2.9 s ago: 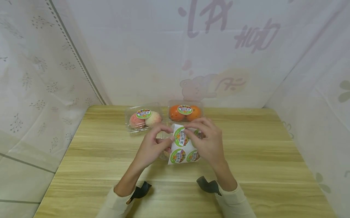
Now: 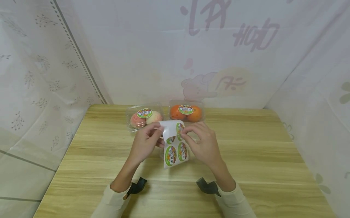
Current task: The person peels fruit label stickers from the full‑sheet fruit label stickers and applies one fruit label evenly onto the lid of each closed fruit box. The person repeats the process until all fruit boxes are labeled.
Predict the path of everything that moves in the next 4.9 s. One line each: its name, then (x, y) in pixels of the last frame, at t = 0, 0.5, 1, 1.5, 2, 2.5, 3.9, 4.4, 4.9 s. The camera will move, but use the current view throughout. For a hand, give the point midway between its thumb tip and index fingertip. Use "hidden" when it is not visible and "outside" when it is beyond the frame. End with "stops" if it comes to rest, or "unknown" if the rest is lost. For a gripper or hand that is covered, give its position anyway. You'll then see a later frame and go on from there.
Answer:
white sheet of fruit label stickers: (174, 142) (170, 137) (164, 135) (154, 137) (137, 145) (125, 150) (122, 152) stops
oval fruit label sticker: (172, 139) (171, 137) (172, 135) (176, 135) (181, 135) (182, 136) (184, 134) (183, 135) (183, 137)
left hand: (171, 129) (165, 128) (160, 129) (145, 131) (126, 141) (114, 148) (133, 143) (171, 134) (188, 137)
right hand: (188, 136) (189, 136) (189, 136) (192, 136) (197, 136) (197, 137) (199, 133) (197, 134) (195, 137)

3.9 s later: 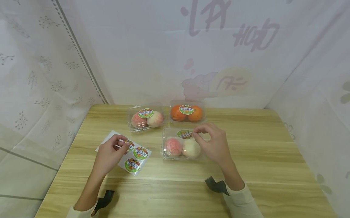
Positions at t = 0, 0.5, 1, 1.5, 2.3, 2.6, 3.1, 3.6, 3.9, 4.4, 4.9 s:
left hand: (134, 142) (171, 133) (189, 136) (187, 135) (181, 130) (181, 133) (181, 130) (182, 132) (182, 134) (182, 136) (183, 137)

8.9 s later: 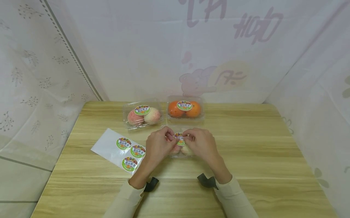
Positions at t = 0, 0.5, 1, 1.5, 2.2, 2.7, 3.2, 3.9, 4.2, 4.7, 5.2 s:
oval fruit label sticker: (180, 139) (180, 139) (180, 139) (180, 139) (180, 139) (180, 139) (180, 140) (180, 140) (181, 140) (181, 140) (191, 140)
clear plastic box of two peaches: (180, 144) (180, 144) (180, 144) (180, 144) (180, 144) (180, 144) (180, 144) (180, 144) (181, 144) (182, 144) (191, 145)
left hand: (181, 138) (181, 138) (181, 138) (180, 138) (180, 139) (178, 139) (169, 134) (170, 140) (170, 141) (172, 146) (181, 144)
right hand: (190, 138) (191, 138) (192, 138) (188, 139) (188, 141) (197, 139) (204, 135) (203, 141) (203, 142) (205, 145) (213, 147)

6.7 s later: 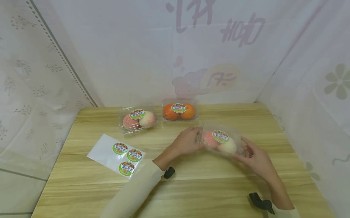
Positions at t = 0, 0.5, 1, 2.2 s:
oval fruit label sticker: (220, 136) (221, 129) (222, 123) (223, 119)
clear plastic box of two peaches: (220, 140) (220, 133) (222, 127) (222, 123)
left hand: (210, 136) (211, 128) (212, 123) (210, 122)
right hand: (244, 146) (243, 139) (243, 133) (244, 127)

